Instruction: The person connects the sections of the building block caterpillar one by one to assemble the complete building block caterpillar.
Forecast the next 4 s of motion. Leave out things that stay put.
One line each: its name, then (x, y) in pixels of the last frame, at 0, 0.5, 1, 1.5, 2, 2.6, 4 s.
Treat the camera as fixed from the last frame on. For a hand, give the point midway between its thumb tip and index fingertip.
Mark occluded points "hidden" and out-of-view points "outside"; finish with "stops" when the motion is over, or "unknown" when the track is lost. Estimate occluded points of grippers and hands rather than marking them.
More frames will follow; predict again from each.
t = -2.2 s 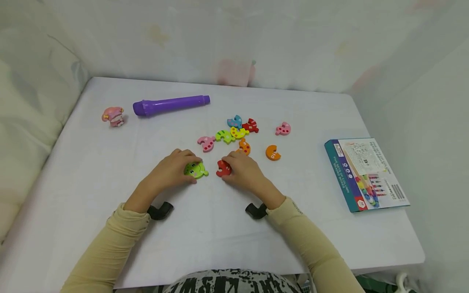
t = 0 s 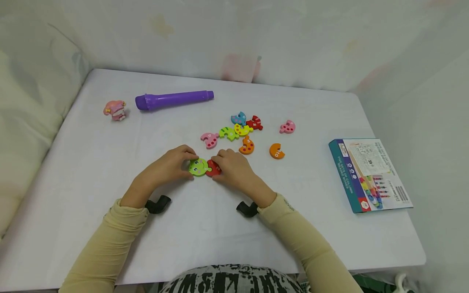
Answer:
orange spotted block: (247, 146) (247, 146) (247, 146) (247, 146) (247, 146) (248, 144) (224, 159)
right hand: (206, 170) (206, 170) (206, 170) (207, 169) (210, 168) (239, 145) (215, 163)

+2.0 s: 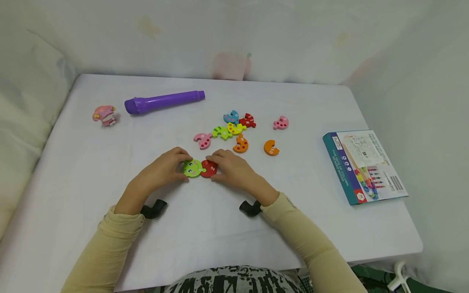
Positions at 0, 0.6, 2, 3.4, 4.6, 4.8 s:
orange spotted block: (241, 144) (241, 142) (218, 159) stops
right hand: (203, 168) (232, 144) (209, 163) (210, 165) (208, 144) (199, 139)

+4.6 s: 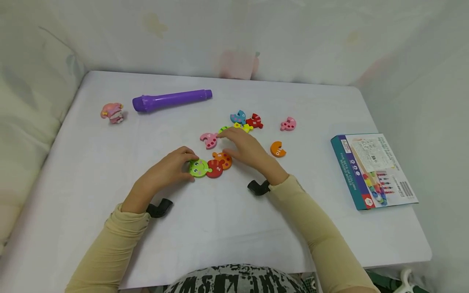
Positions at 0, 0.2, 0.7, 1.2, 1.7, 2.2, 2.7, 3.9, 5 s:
pink spotted block: (210, 140) (210, 140) (208, 141) (209, 143) (212, 148) (212, 151) stops
right hand: (215, 144) (206, 139) (200, 144) (200, 144) (203, 151) (205, 154) (208, 157) (213, 141) (218, 136)

